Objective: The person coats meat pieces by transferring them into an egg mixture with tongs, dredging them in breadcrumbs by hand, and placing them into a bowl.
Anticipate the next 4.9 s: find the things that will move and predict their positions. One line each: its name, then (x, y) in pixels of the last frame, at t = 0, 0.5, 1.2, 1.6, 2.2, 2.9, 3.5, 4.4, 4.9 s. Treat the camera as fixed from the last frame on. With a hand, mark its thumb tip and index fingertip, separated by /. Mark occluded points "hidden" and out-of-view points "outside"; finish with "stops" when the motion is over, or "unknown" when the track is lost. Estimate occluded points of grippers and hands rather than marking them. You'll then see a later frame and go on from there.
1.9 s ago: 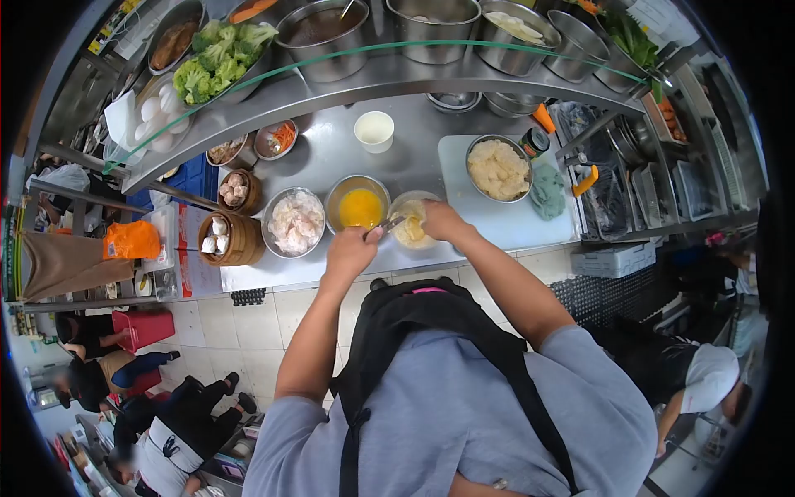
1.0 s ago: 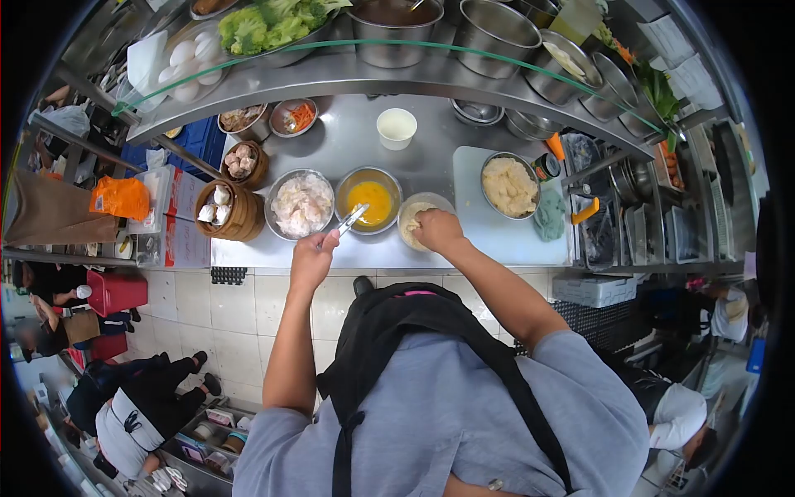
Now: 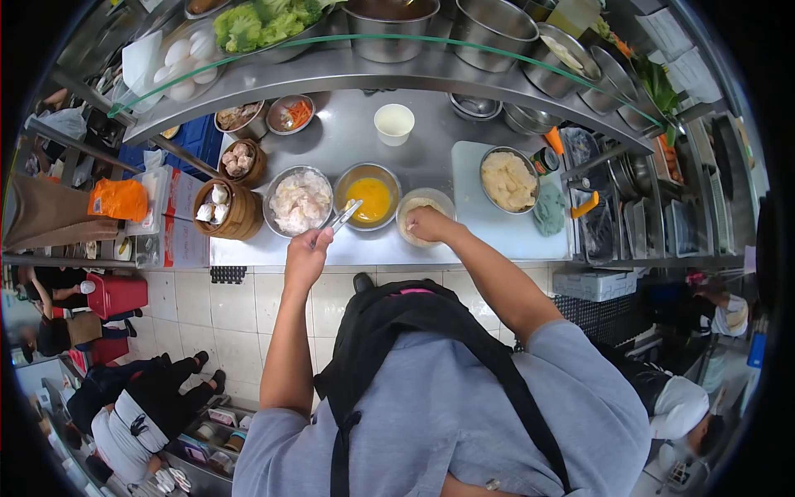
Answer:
meat piece: (410, 225) (418, 214) (417, 206) (409, 221) (417, 210) (415, 216) (421, 211) (414, 217) (418, 219)
right hand: (413, 229)/(410, 227) (426, 216)/(417, 209) (426, 218)/(421, 206) (409, 221)/(409, 220) (422, 217)/(420, 204) (425, 217)/(418, 204) (424, 214)/(419, 208) (417, 221)/(418, 215) (408, 218)/(408, 216)

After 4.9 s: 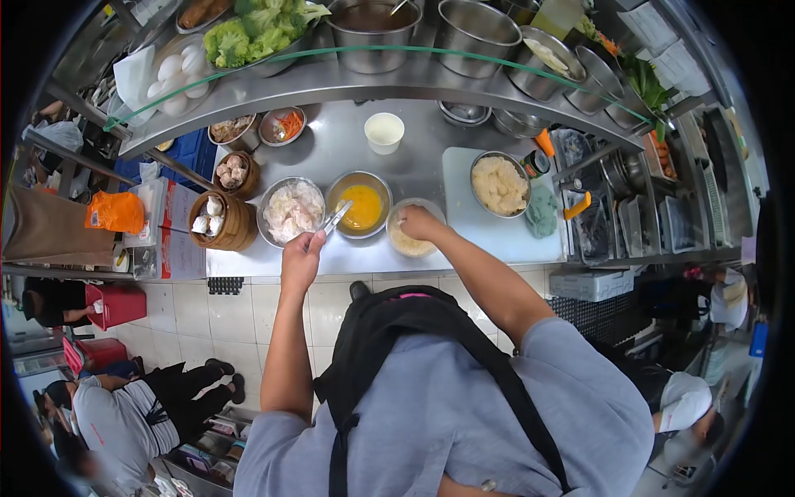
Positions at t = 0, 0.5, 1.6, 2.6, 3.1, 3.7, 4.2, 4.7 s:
metal tongs: (334, 219) (320, 222) (316, 222) (318, 220) (293, 225) (267, 232) (266, 226) (275, 221)
meat piece: (410, 227) (415, 229) (406, 232) (483, 185) hidden hidden hidden hidden
left hand: (321, 233)/(320, 244) (308, 237)/(307, 246) (304, 236)/(306, 246) (307, 231)/(310, 243) (304, 233)/(306, 237) (262, 242)/(268, 245) (263, 239)/(253, 237) (265, 225)/(256, 220)
right hand: (401, 226)/(400, 223) (419, 218)/(418, 212) (409, 237)/(409, 231) (481, 195)/(479, 184) (499, 177)/(499, 175) (442, 198)/(440, 194) (423, 220)/(419, 218) (430, 217)/(426, 215)

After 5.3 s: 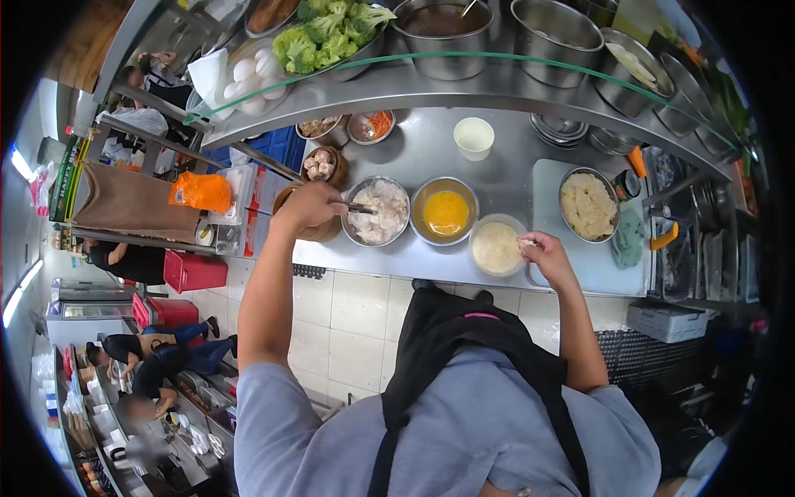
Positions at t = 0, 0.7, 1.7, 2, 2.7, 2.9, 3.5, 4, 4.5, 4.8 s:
metal tongs: (356, 207) (431, 215) (432, 217) (430, 212) (427, 203) (427, 207) (429, 216) (430, 224) (470, 240) (453, 236)
meat piece: (376, 212) (453, 212) (446, 216) (447, 213) (454, 196) (446, 199) (428, 206) (451, 212) (491, 248) (488, 243)
left hand: (345, 210)/(342, 205) (426, 218)/(414, 221) (433, 217)/(413, 213) (428, 213)/(406, 209) (424, 209)/(410, 210) (419, 219)/(408, 219) (409, 229)/(401, 231) (422, 234)/(414, 237) (467, 246)/(451, 250) (447, 245)/(436, 247)
right hand: (524, 248)/(519, 240) (496, 256)/(489, 240) (499, 249)/(494, 227) (500, 252)/(496, 230) (494, 250)/(486, 230) (493, 250)/(487, 227) (500, 247)/(490, 221) (512, 226)/(509, 211) (499, 240)/(491, 226) (500, 244)/(491, 227)

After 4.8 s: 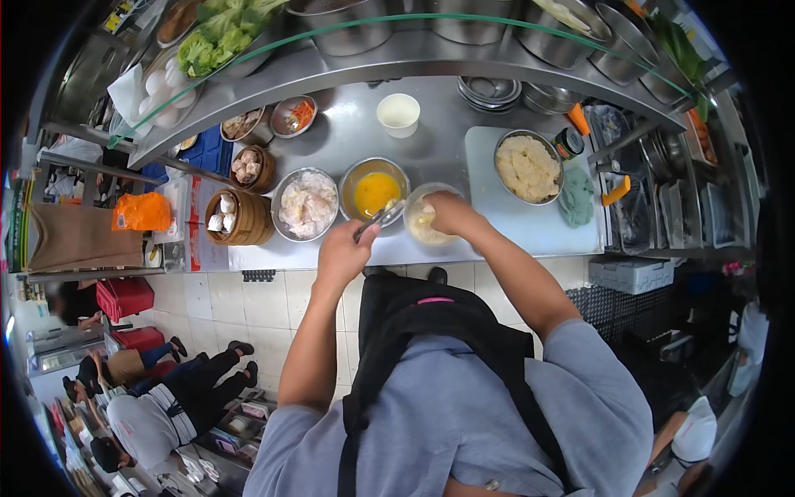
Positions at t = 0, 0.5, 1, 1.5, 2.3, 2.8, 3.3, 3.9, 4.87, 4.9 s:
metal tongs: (381, 217) (349, 221) (318, 224) (296, 233) (300, 228) (301, 224) (303, 228) hidden (316, 224) (316, 225)
left hand: (376, 228)/(366, 232) (319, 231)/(315, 234) (316, 235)/(313, 245) (298, 242)/(298, 250) (304, 233)/(304, 239) (304, 233)/(303, 238) (306, 236)/(305, 241) (308, 239)/(305, 241) (314, 236)/(312, 241) (314, 236)/(313, 241)
right hand: (437, 219)/(425, 203) (431, 220)/(431, 213) (425, 232)/(421, 203) (429, 219)/(427, 208) (428, 220)/(427, 207) (429, 224)/(424, 210) (422, 227)/(421, 224) (431, 222)/(420, 208) (424, 223)/(422, 208) (423, 224)/(422, 209)

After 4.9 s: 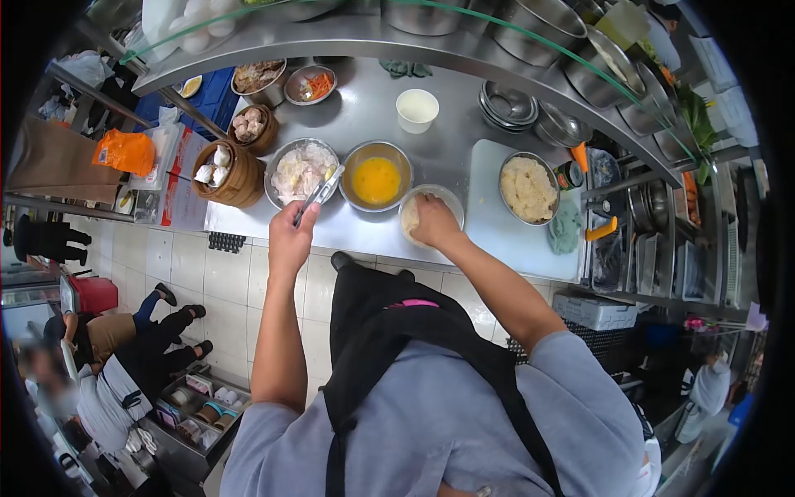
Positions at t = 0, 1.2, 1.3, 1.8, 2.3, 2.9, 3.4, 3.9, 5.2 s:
metal tongs: (319, 195) (307, 188) (305, 183) (314, 188) (315, 191) (275, 187) (283, 188) (273, 177) (354, 173)
meat piece: (414, 216) (423, 213) (426, 211) (423, 212) (421, 214) (414, 222) (418, 218) (420, 217) (521, 198)
meat piece: hidden hidden hidden hidden hidden hidden hidden (287, 166) (377, 166)
left hand: (316, 205)/(310, 211) (309, 199)/(304, 204) (303, 195)/(300, 201) (310, 199)/(307, 206) (311, 202)/(308, 208) (276, 195)/(267, 203) (284, 200)/(272, 202) (264, 187)/(258, 193) (344, 183)/(331, 186)
right hand: (419, 220)/(421, 205) (433, 215)/(430, 203) (434, 209)/(430, 203) (425, 220)/(427, 209) (432, 220)/(431, 208) (423, 230)/(423, 222) (428, 224)/(427, 208) (431, 218)/(427, 211) (519, 206)/(514, 197)

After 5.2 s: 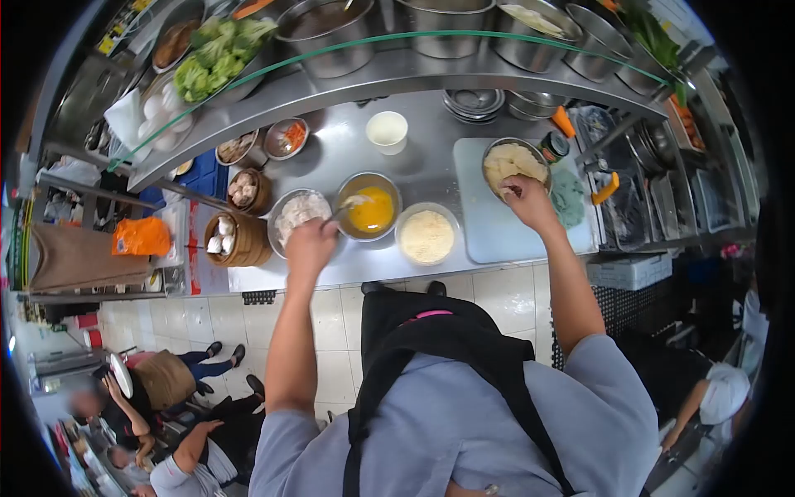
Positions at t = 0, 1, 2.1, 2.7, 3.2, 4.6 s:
metal tongs: (340, 212) (355, 208) (361, 218) (389, 248) (370, 244) (347, 243)
meat piece: (359, 200) (371, 202) (390, 205) (410, 235) (417, 229) (415, 235)
left hand: (333, 225)/(324, 230) (347, 211)/(338, 221) (355, 227)/(346, 232) (385, 259)/(373, 253) (369, 256)/(360, 250) (347, 255)/(338, 252)
right hand: (506, 196)/(499, 189) (430, 244)/(416, 224) (444, 201)/(436, 193) (424, 224)/(411, 211) (427, 233)/(418, 220) (421, 235)/(421, 226)

